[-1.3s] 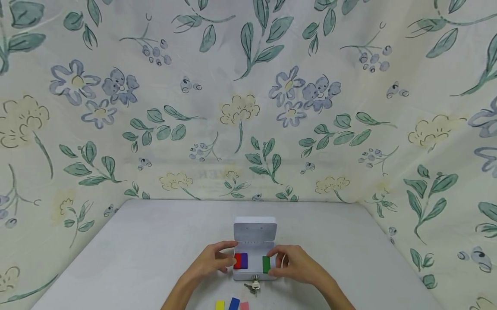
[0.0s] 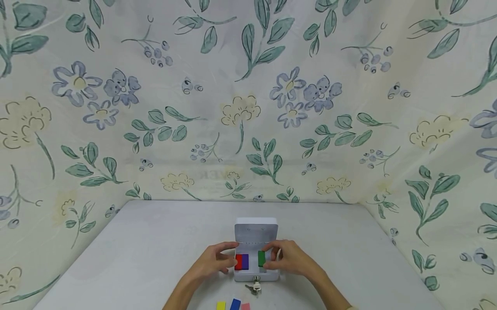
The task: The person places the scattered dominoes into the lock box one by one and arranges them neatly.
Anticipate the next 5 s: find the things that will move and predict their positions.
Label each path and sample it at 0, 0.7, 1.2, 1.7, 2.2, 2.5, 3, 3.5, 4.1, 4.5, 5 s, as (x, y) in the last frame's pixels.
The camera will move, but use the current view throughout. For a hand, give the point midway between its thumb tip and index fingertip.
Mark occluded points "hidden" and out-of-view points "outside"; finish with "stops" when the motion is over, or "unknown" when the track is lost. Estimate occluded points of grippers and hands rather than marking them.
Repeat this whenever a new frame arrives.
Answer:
green domino: (262, 258) (257, 257) (255, 257) (254, 259) stops
right hand: (258, 260) (254, 258) (251, 259) (251, 260) (250, 261) (250, 262) (249, 262) (248, 260) (254, 260) (257, 264) (254, 274)

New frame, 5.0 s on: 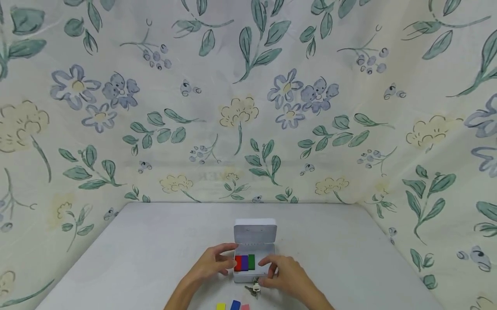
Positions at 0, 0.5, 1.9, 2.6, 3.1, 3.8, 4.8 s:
pink domino: (245, 307) (245, 307) (245, 307) (246, 308) (246, 309) (247, 306) (256, 281)
right hand: (254, 275) (252, 290) outside outside outside (243, 308) (253, 283)

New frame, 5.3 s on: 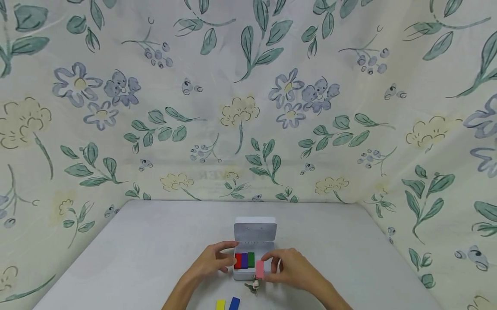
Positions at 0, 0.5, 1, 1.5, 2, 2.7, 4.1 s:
pink domino: (260, 270) (263, 262) (262, 258) (261, 258) stops
right hand: (257, 273) (259, 263) (259, 260) (257, 259) (257, 258) (255, 260) (255, 262)

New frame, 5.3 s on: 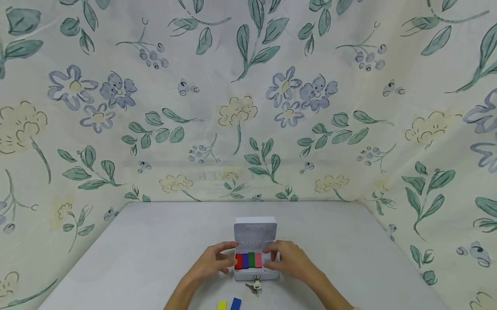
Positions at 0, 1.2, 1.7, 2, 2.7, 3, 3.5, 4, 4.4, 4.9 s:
right hand: (259, 260) (250, 279) (242, 289) (236, 298) (232, 307) (232, 308) (233, 309) outside outside (232, 302)

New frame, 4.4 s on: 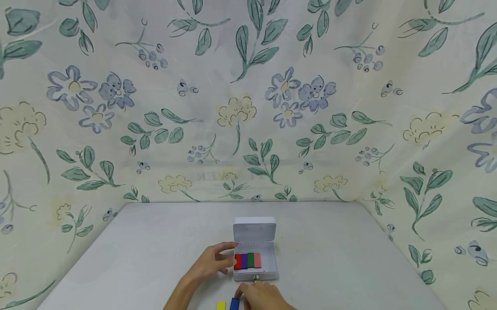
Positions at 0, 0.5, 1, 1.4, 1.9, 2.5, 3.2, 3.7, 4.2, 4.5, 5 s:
blue domino: (235, 304) (237, 299) (246, 280) (252, 271) (259, 262) (265, 257) stops
right hand: outside (231, 302) (242, 284) (249, 274) (255, 265) (261, 259) stops

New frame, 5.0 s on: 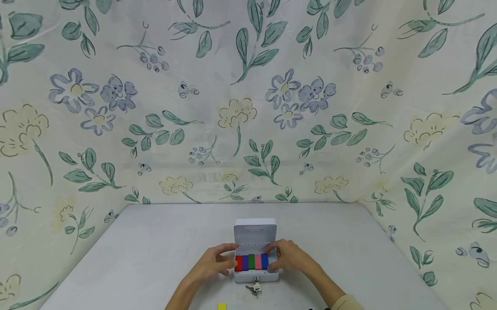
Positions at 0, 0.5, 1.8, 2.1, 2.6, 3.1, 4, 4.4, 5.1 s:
left hand: (234, 254) (234, 255) (234, 253) (234, 253) (234, 253) (229, 264) (222, 306) outside outside
right hand: (261, 262) (261, 263) (265, 253) stops

